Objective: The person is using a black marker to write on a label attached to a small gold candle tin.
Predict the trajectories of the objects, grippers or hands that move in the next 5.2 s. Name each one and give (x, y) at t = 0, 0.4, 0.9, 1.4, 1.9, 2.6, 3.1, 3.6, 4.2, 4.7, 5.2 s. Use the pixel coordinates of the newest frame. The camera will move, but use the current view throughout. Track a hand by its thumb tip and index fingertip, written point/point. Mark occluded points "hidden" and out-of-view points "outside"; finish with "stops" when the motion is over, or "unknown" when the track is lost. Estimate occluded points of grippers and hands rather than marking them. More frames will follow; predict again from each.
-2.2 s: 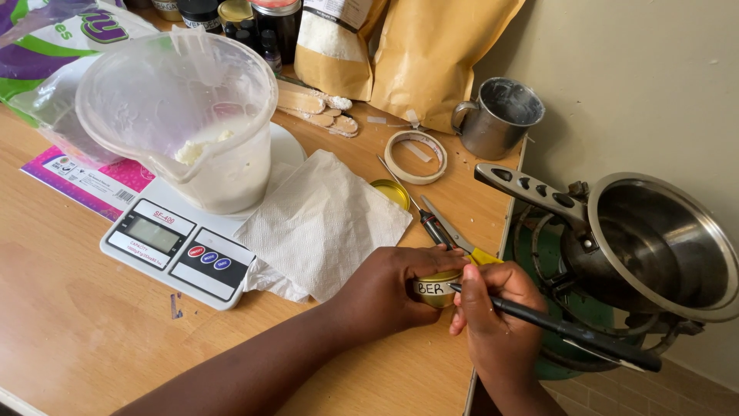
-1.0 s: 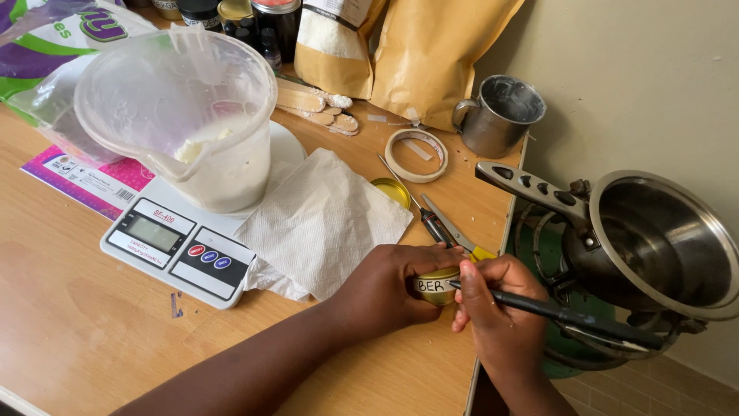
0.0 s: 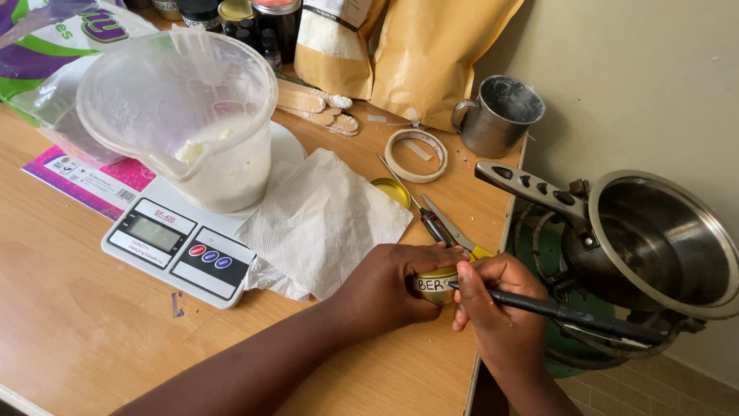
left hand: (434, 304)/(466, 288) (434, 305)/(456, 288) (434, 305)/(453, 294) (435, 306)/(452, 294) (435, 307)/(463, 285) (435, 305)/(463, 293) (433, 307)/(468, 284) (432, 306)/(471, 273) (434, 305)/(459, 293) (432, 305)/(462, 291) (435, 306)/(464, 288)

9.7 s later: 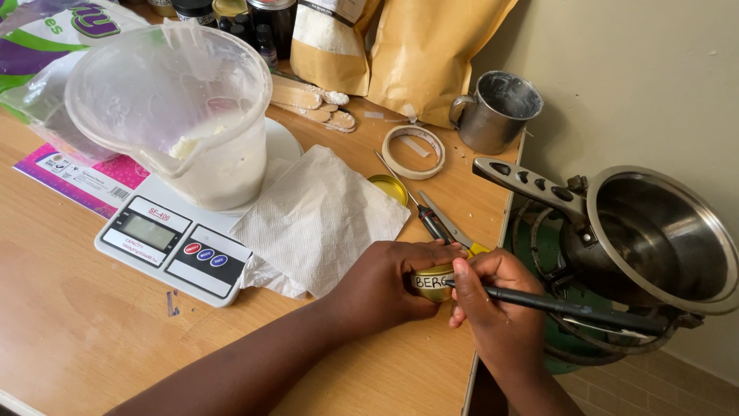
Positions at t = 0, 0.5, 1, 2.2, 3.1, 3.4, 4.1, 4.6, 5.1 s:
left hand: (433, 303)/(462, 282) (430, 301)/(457, 289) (431, 301)/(453, 291) (433, 303)/(467, 269) (430, 302)/(468, 277) (430, 303)/(469, 266) (431, 305)/(471, 269) (428, 306)/(469, 267) (432, 306)/(470, 276)

